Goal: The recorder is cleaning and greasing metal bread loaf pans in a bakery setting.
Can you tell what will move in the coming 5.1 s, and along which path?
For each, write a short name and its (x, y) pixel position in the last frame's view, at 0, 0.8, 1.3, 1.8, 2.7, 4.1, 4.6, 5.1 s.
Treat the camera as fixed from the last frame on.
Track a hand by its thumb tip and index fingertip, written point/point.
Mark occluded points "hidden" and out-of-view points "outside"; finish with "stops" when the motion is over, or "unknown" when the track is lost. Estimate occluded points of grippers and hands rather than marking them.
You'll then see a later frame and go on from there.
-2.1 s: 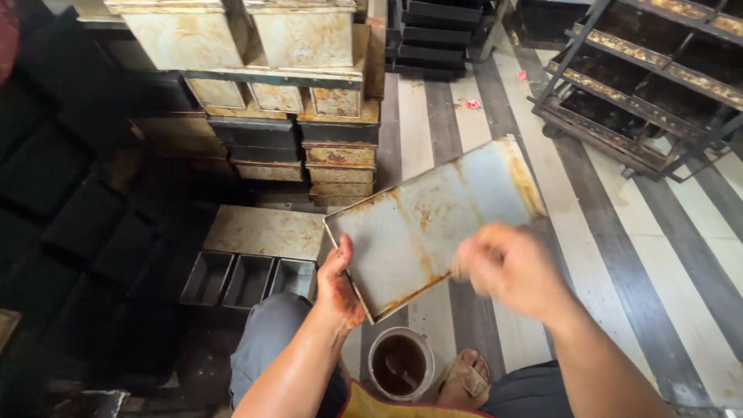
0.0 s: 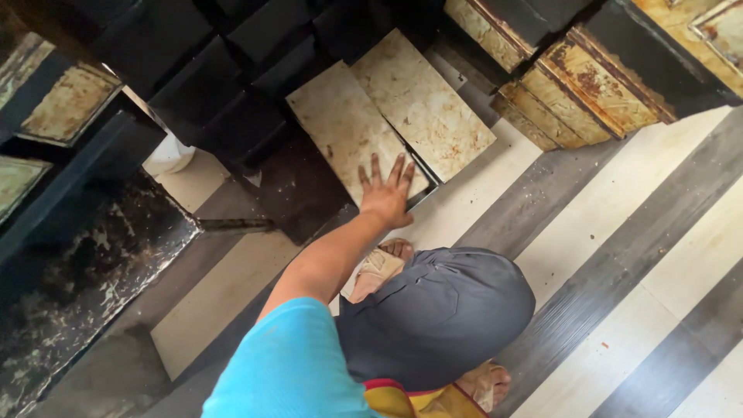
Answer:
wide stained metal pan lid: (352, 134) (358, 141) (361, 163) (365, 148) (362, 166) hidden hidden hidden
brown greasing rag: hidden hidden outside (480, 211) (429, 227) outside outside outside
left hand: (408, 216)/(412, 163) (425, 194)/(424, 152) (399, 107)/(384, 76) (340, 170)/(316, 174) (385, 84)/(364, 47) unknown

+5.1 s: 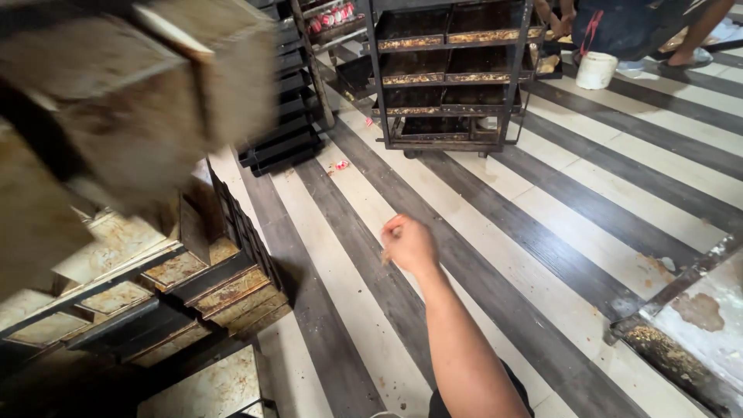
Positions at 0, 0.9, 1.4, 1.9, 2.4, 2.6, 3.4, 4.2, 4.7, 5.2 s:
three-compartment metal loaf pan: hidden (368, 320) (352, 350) (344, 343) (347, 341) (344, 341) (333, 346) (314, 330) (304, 347) (250, 335)
rust-streaked metal pan lid: hidden (350, 308) (329, 357) (334, 355) (334, 358) (325, 362) (307, 357) (277, 365) stops
brown greasing rag: (389, 246) (530, 236) (404, 248) hidden hidden hidden (342, 410) (390, 350) (379, 354) hidden
right hand: (384, 234)/(387, 232) (552, 227)/(562, 225) (407, 235)/(405, 222) (372, 403)/(359, 365) (368, 407)/(362, 364) (368, 405)/(360, 359) (336, 394)/(341, 353) (378, 330)/(353, 306) (373, 344)/(369, 343) outside

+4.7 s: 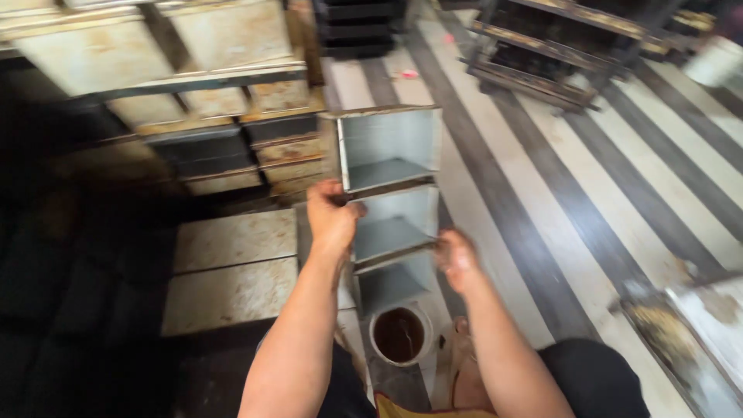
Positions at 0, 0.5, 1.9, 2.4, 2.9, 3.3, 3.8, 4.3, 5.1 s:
three-compartment metal loaf pan: (389, 221) (358, 187) (371, 192) (387, 210) (426, 240) (425, 236) (431, 243) (437, 244) (445, 253)
brown greasing rag: (442, 253) hidden hidden (483, 218) hidden hidden hidden hidden hidden
left hand: (360, 209)/(344, 191) (356, 185)/(336, 180) (370, 183)/(343, 178) (355, 175)/(356, 197) (406, 203)/(398, 221) (405, 194)/(405, 216) (417, 204)/(409, 221) (418, 206)/(411, 223) (435, 204)/(418, 231)
right hand: (441, 243)/(435, 242) (410, 355)/(406, 350) (428, 335)/(432, 336) (492, 214)/(465, 219) (421, 207)/(418, 204) (434, 212)/(428, 204) (430, 201)/(436, 200) (422, 201)/(425, 186) (437, 217)/(433, 210)

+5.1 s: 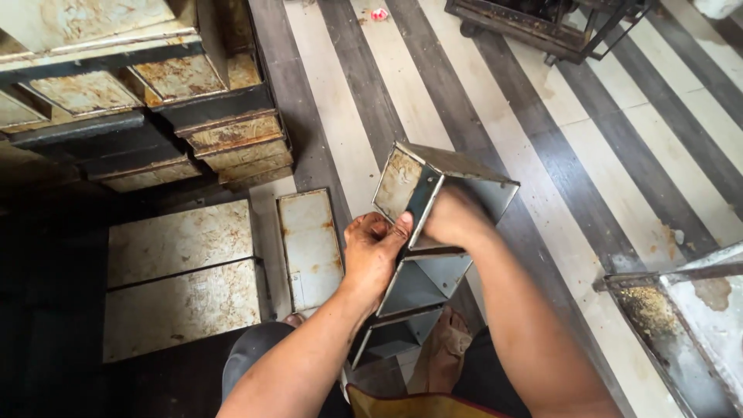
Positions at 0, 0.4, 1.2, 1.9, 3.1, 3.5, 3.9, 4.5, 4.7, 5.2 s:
three-compartment metal loaf pan: (418, 273) (421, 266) (413, 251) (386, 244) (409, 234) (401, 237) (404, 239) (399, 236) (394, 238) (394, 232)
brown greasing rag: hidden hidden (429, 169) (454, 139) hidden hidden hidden hidden (371, 266) (376, 244)
left hand: (405, 211)/(385, 243) (398, 201)/(398, 232) (391, 186)/(388, 216) (343, 176)/(348, 207) (336, 188)/(362, 187) (332, 184)/(359, 189) (338, 186)/(360, 192) (332, 177)/(354, 188) (327, 178)/(350, 187) (330, 172)/(358, 192)
right hand: (409, 216)/(404, 205) (398, 206)/(400, 181) (439, 195)/(439, 170) (472, 169)/(470, 154) (384, 234)/(373, 216) (401, 246)/(401, 245) (399, 245)/(401, 240) (367, 248)/(359, 238) (379, 257)/(375, 251) (389, 249)/(376, 228)

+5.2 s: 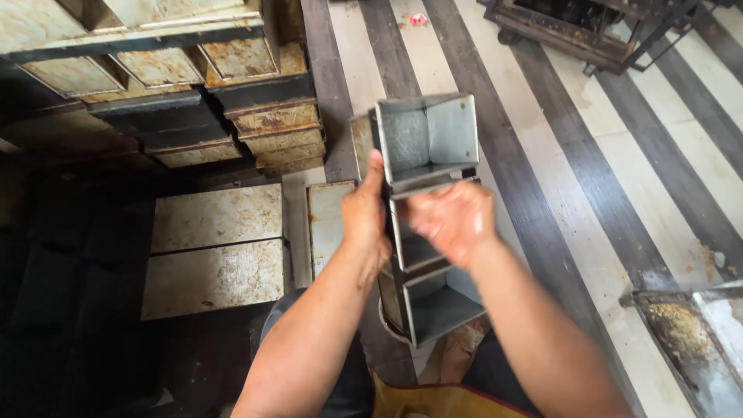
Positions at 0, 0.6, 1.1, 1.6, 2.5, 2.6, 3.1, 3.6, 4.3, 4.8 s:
three-compartment metal loaf pan: (427, 223) (402, 219) (371, 185) (372, 148) (394, 169) (389, 172) (425, 187) (405, 176) (409, 184) (412, 181)
brown greasing rag: (407, 235) (414, 216) (471, 255) (453, 281) (419, 327) (416, 332) (419, 291) (424, 241) hidden hidden
left hand: (375, 159)/(397, 183) (380, 163)/(371, 196) (264, 171)/(294, 176) (333, 224)/(317, 215) (351, 202)/(300, 153) (354, 204)/(299, 157) (394, 205)/(358, 160) (385, 194)/(348, 152) (385, 193)/(359, 151) (391, 189)/(362, 153)
right hand: (419, 240)/(409, 220) (430, 238)/(423, 225) (463, 246)/(466, 236) (418, 320)/(417, 300) (410, 338)/(414, 334) (412, 337)/(420, 332) (419, 261)/(411, 253) (421, 261)/(415, 261) (405, 266)/(400, 257) (437, 257)/(432, 249)

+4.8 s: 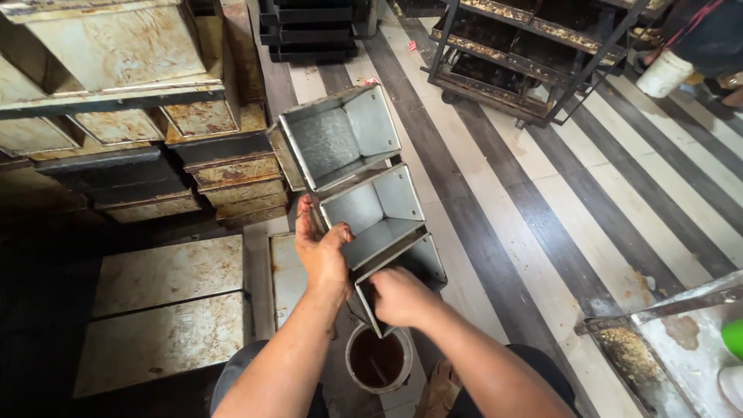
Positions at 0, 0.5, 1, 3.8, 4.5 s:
three-compartment metal loaf pan: (366, 218) (374, 215) (368, 220) outside outside
rust-streaked metal pan lid: (291, 281) (291, 281) (291, 281) (282, 286) (350, 237)
brown greasing rag: hidden hidden hidden (530, 223) (480, 215)
left hand: (343, 226)/(313, 195) (345, 232)/(317, 192) (342, 230)/(317, 193) (300, 345)/(301, 348) (288, 245)/(292, 240)
right hand: (394, 288)/(389, 281) (378, 299)/(375, 287) (387, 333)/(391, 327) (536, 209)/(527, 206) (495, 219)/(499, 193)

